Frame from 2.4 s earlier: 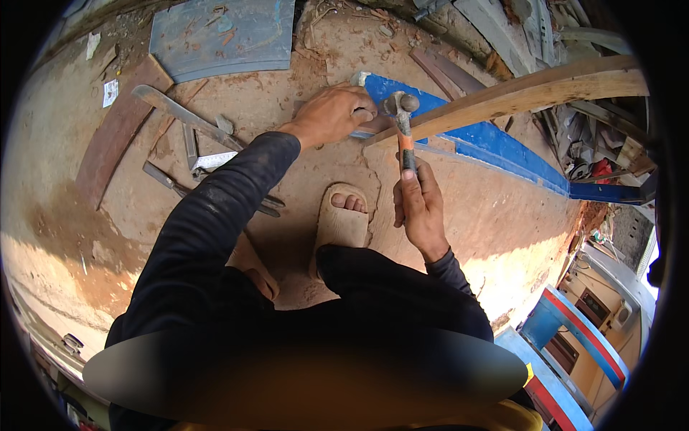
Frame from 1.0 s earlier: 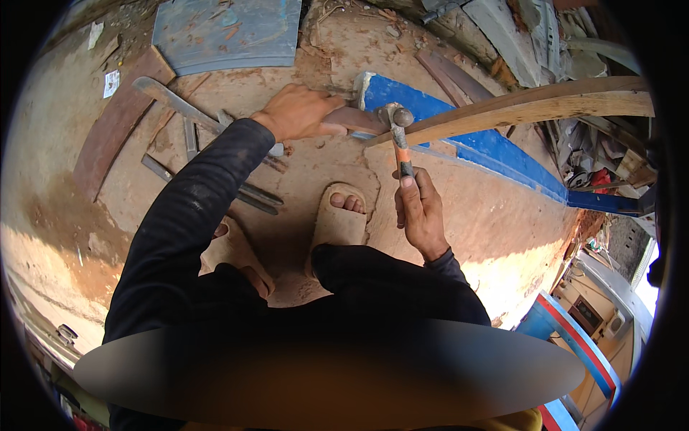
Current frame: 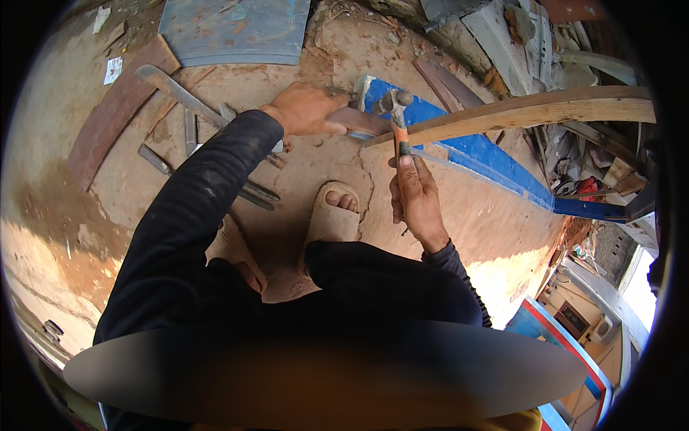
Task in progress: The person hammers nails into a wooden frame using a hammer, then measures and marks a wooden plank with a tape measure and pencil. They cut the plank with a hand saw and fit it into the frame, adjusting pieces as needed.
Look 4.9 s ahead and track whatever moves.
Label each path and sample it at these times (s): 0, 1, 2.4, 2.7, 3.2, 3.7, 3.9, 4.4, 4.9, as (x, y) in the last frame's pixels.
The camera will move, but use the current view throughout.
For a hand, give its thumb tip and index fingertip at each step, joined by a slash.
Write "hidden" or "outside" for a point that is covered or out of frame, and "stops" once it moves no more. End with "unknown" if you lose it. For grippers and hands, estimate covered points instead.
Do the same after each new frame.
ball-peen hammer with orange and black handle: (401, 135) (403, 134) (411, 136) (451, 132) (399, 135) (402, 132) (511, 128) (440, 132) (392, 140)
left hand: (340, 129)/(338, 101) (369, 123)/(368, 120) (343, 132)/(333, 104) stops
right hand: (406, 155)/(392, 169) (411, 165)/(391, 165) (416, 164)/(398, 167) (447, 165)/(425, 151) (403, 153)/(385, 172) (409, 151)/(392, 172) (487, 168)/(456, 153) (430, 151)/(404, 162) (407, 149)/(387, 171)

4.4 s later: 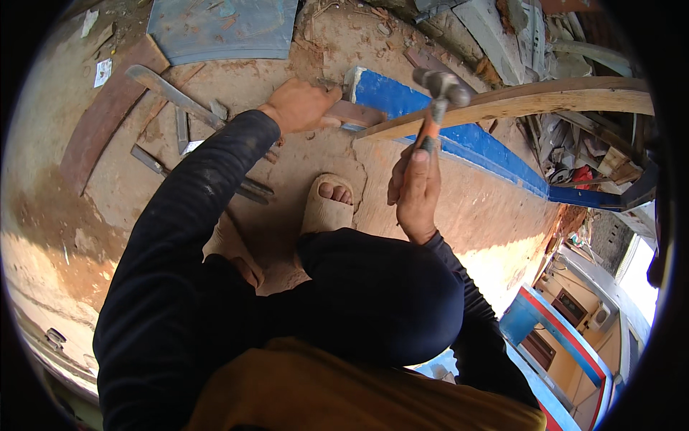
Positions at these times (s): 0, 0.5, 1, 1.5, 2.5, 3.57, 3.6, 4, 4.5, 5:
ball-peen hammer with orange and black handle: (432, 122) (383, 131) (422, 110) (372, 178) (358, 197) (358, 197) (358, 197) (358, 197) (409, 192) (415, 126)
left hand: (335, 123)/(325, 98) (335, 122)/(326, 95) (334, 122)/(325, 96) (336, 121)/(337, 96) (341, 99)/(338, 86) (379, 106)/(377, 106) (379, 106)/(377, 107) (341, 95)/(338, 89) (327, 109)/(329, 96) (333, 106)/(331, 95)
right hand: (422, 141)/(396, 152) (399, 140)/(379, 162) (420, 140)/(393, 159) (370, 195)/(374, 203) (419, 218)/(420, 222) (391, 190)/(394, 185) (379, 211)/(386, 201) (361, 232)/(369, 222) (406, 229)/(409, 229) (425, 155)/(425, 163)

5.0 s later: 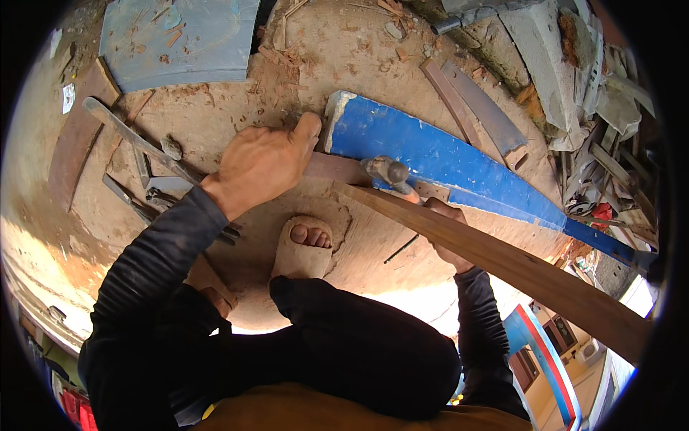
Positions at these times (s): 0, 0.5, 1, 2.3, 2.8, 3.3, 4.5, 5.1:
ball-peen hammer with orange and black handle: (409, 192) (439, 189) (469, 198) (433, 199) (468, 202) (421, 195) (427, 190) (517, 217)
left hand: (307, 145)/(304, 130) (326, 142)/(326, 131) (363, 168)/(366, 162) (355, 175)/(361, 166) (316, 183)/(302, 147) stops
right hand: (420, 217)/(421, 220) (441, 216)/(429, 225) (456, 229)/(442, 218) (435, 220)/(440, 207) (442, 223)/(437, 215) (433, 220)/(436, 198) (433, 215)/(438, 200) (486, 235)/(453, 213)

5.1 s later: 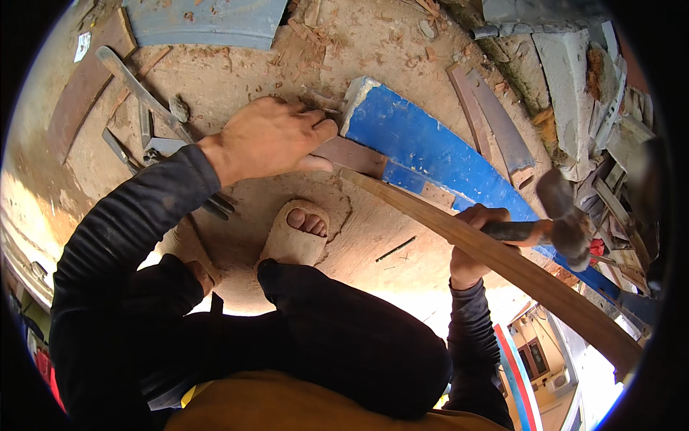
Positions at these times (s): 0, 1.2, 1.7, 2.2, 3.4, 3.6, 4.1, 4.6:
ball-peen hammer with orange and black handle: (527, 232) (421, 183) (383, 231) hidden (349, 245) stops
wide reddish-brown plank with pale underside: (83, 87) (83, 87) (83, 87) (83, 87) (83, 87) (83, 87) (83, 87) (96, 78)
left hand: (327, 166)/(316, 128) (327, 167)/(315, 129) (263, 150)/(287, 121) (109, 130)/(108, 114) (283, 96)/(277, 109) (283, 95)/(275, 112) (119, 95)/(109, 79) (93, 113)/(77, 74)
right hand: (490, 246)/(458, 220) (434, 203)/(443, 203) (379, 248)/(384, 257) (326, 172)/(345, 177) (575, 266)/(553, 188) (583, 274)/(561, 186) (573, 251)/(551, 186) (570, 233)/(546, 186)

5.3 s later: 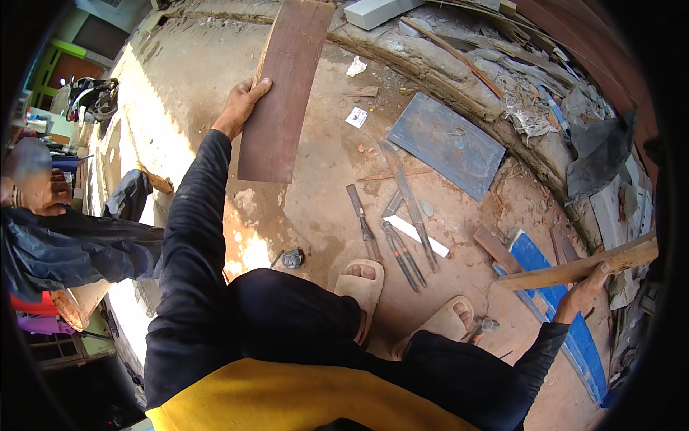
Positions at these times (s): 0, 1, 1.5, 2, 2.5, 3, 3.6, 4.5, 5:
wide reddish-brown plank with pale underside: (283, 92) (447, 109) (496, 175) (500, 201) (489, 217) (482, 224) (503, 232) (487, 219) (489, 226)
thin dark pencil: (505, 354) (505, 354) (505, 354) (505, 354) (505, 354) (505, 354) (505, 354) (575, 304) (550, 256)
left hand: (270, 78)/(271, 86) (429, 81)/(430, 79) (492, 170)/(491, 168) (469, 181)/(452, 179) (513, 212)/(516, 193) (512, 224)/(513, 212) (503, 234)/(511, 208) (501, 235)/(506, 209) (503, 240)/(510, 214)
right hand: (605, 268)/(601, 256) (602, 262)/(595, 247) (534, 251)/(557, 226) (553, 232)/(543, 227) (537, 246)/(530, 262) (536, 264)/(536, 279) (548, 278)/(543, 287) (569, 307)/(569, 303) (540, 262)/(536, 258)

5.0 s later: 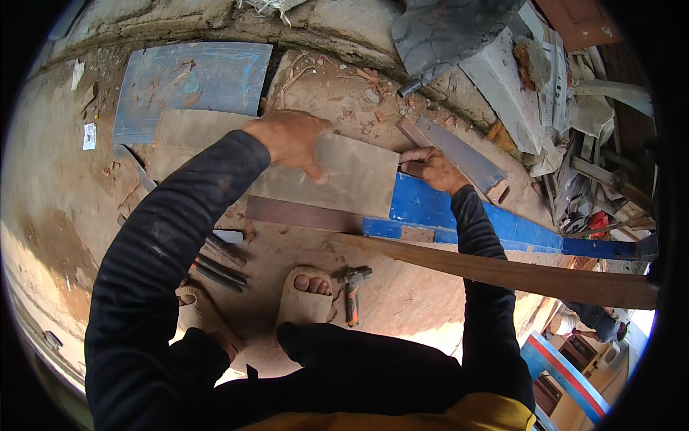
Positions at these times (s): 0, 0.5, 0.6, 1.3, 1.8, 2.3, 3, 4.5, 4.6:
wide reddish-brown plank with pale underside: (289, 167) (287, 170) (287, 171) (286, 169) (159, 71) hidden (175, 154) (230, 72) (226, 72)
thin dark pencil: (413, 162) (405, 154) (405, 156) (430, 167) (446, 255) (388, 273) (428, 268) (467, 214) (474, 218)
left hand: (314, 182)/(320, 130) (314, 182)/(322, 130) (314, 182)/(322, 130) (316, 180)/(320, 131) (182, 35)/(199, 78) unknown
right hand: (403, 168)/(395, 162) (391, 167)/(381, 159) (394, 167)/(385, 160) (438, 172)/(432, 167) (441, 263)/(437, 260) (385, 274)/(387, 276) (426, 264)/(409, 260) (489, 188)/(465, 179) (484, 206)/(460, 197)

